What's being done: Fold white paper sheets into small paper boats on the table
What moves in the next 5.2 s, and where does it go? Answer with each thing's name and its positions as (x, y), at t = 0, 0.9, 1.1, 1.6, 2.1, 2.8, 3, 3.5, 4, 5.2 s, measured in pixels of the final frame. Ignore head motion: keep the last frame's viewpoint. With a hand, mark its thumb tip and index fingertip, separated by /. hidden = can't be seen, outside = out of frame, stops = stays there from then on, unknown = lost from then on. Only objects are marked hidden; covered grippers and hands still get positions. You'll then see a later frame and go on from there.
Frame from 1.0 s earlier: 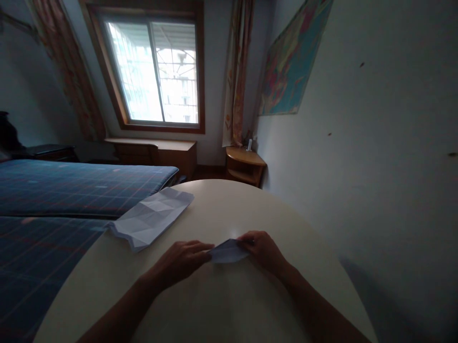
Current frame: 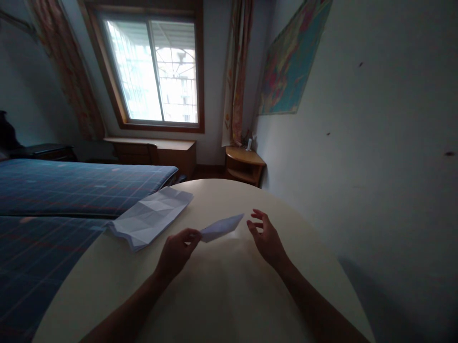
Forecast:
small white paper boat: (221, 228) (230, 229) (231, 225) (254, 196) (260, 194) stops
creased white paper sheet: (152, 216) (152, 216) (152, 216) (152, 216) (152, 216) (152, 216) (152, 216) (152, 212) (156, 214) (232, 262)
left hand: (200, 236)/(200, 237) (217, 253)/(224, 245) (213, 255)/(218, 241) (209, 256)/(213, 240) (210, 255)/(214, 240) (186, 233)/(187, 221) (163, 226)/(158, 217) (159, 224)/(156, 227) (178, 229)/(183, 227) (208, 259)/(211, 241)
right hand: (249, 220)/(252, 211) (231, 245)/(224, 239) (237, 239)/(229, 233) (267, 203)/(263, 195) (269, 203)/(265, 198) (256, 217)/(256, 206) (244, 230)/(242, 219) (242, 234)/(239, 224) (243, 226)/(241, 217) (215, 248)/(215, 237)

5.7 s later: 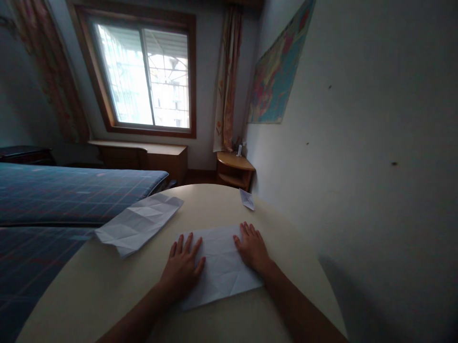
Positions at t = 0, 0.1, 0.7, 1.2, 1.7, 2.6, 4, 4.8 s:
creased white paper sheet: (218, 265) (218, 264) (214, 264) (215, 260) (212, 259) (207, 252) (210, 257) (209, 259)
right hand: (236, 236)/(242, 224) (228, 238)/(232, 225) (230, 239)/(235, 226) (205, 263)/(211, 240) (222, 238)/(228, 224) unknown

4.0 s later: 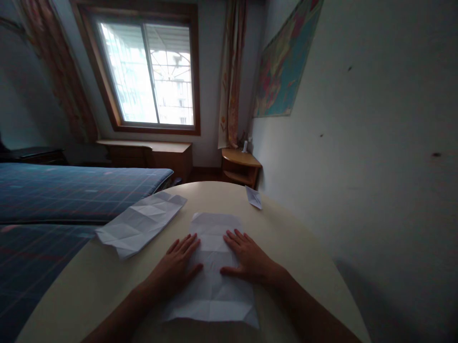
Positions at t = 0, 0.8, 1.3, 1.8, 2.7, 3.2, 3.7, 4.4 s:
creased white paper sheet: (213, 264) (212, 267) (216, 264) (216, 245) (219, 261) (222, 275) (221, 273) (224, 283)
left hand: (199, 264)/(200, 241) (194, 256)/(198, 256) (197, 251)/(196, 250) (187, 236)/(184, 238) (198, 254)/(197, 230) (211, 293)/(221, 259) (215, 286)/(219, 256) (201, 266)/(212, 254)
right hand: (220, 277)/(223, 237) (225, 259)/(221, 252) (232, 244)/(229, 249) (237, 230)/(236, 231) (239, 239)/(241, 227) (213, 259)/(211, 244) (225, 242)/(225, 224) (223, 277)/(208, 253)

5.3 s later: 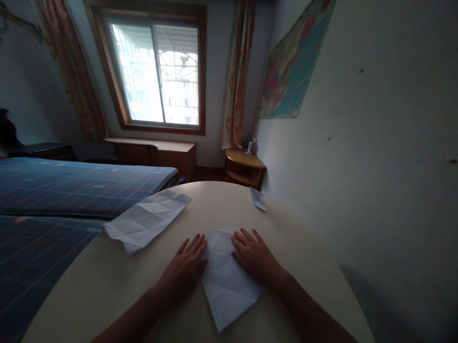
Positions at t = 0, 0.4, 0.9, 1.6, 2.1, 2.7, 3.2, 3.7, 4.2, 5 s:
creased white paper sheet: (225, 275) (225, 253) (223, 252) (222, 261) (219, 256) (213, 250) (210, 242) (211, 242) (213, 242) (219, 249)
left hand: (204, 260)/(210, 244) (205, 259)/(209, 243) (205, 259)/(208, 248) (203, 252)/(210, 235) (202, 253)/(205, 238) (211, 277)/(215, 249) (205, 265)/(214, 254) (202, 259)/(215, 245) (206, 266)/(219, 255) (209, 283)/(228, 263)
right hand: (233, 252)/(229, 238) (208, 281)/(210, 251) (214, 268)/(215, 241) (216, 308)/(211, 252) (228, 293)/(228, 241) (229, 303)/(217, 251) (227, 263)/(221, 265) (227, 249)/(225, 253) (232, 251)/(227, 240) (223, 261)/(227, 238)

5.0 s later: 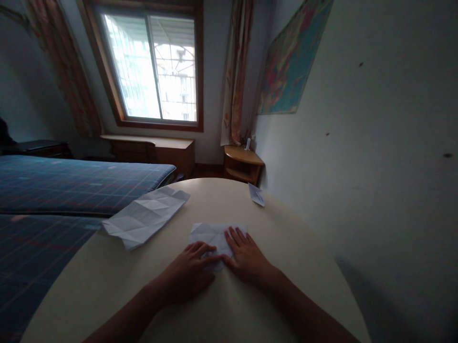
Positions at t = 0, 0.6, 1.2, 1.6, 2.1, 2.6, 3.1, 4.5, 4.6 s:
creased white paper sheet: (218, 244) (218, 245) (218, 248) (219, 249) (218, 244) (217, 245) (217, 242) (221, 272) (222, 273)
left hand: (207, 277)/(226, 258) (208, 280)/(224, 263) (200, 279)/(214, 261) (197, 286)/(213, 258) (204, 265)/(211, 261) (203, 248)/(207, 235) (207, 260)/(217, 249) (203, 261)/(214, 245) (204, 262)/(216, 248)
right hand: (221, 255)/(225, 233) (223, 253)/(223, 236) (227, 249)/(226, 233) (227, 245)/(226, 232) (222, 253)/(225, 233) (217, 261)/(218, 236) (218, 258)/(218, 237) (219, 282)/(215, 261) (218, 285)/(212, 251)

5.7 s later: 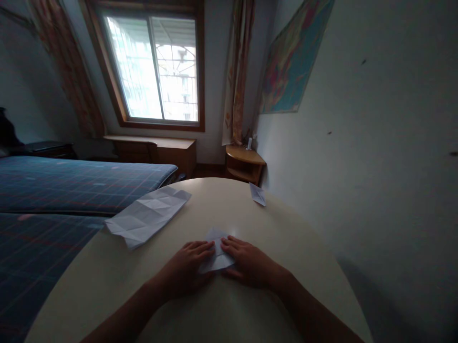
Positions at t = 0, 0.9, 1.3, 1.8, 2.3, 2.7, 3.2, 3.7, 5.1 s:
creased white paper sheet: (218, 253) (219, 251) (223, 248) (222, 241) (220, 242) (218, 242) (220, 247) (221, 250) (222, 256)
left hand: (211, 273)/(219, 253) (202, 255)/(214, 243) (207, 260)/(221, 258) (209, 262)/(220, 246) (210, 255)/(210, 241) (215, 264)/(220, 244) (216, 263)/(220, 247) (219, 260)/(220, 242) (213, 257)/(221, 249)
right hand: (224, 276)/(219, 246) (231, 251)/(230, 249) (233, 245)/(228, 238) (215, 262)/(215, 240) (223, 255)/(227, 234) (217, 266)/(219, 240) (219, 275)/(228, 262) (219, 280)/(229, 271) (233, 240)/(224, 231)

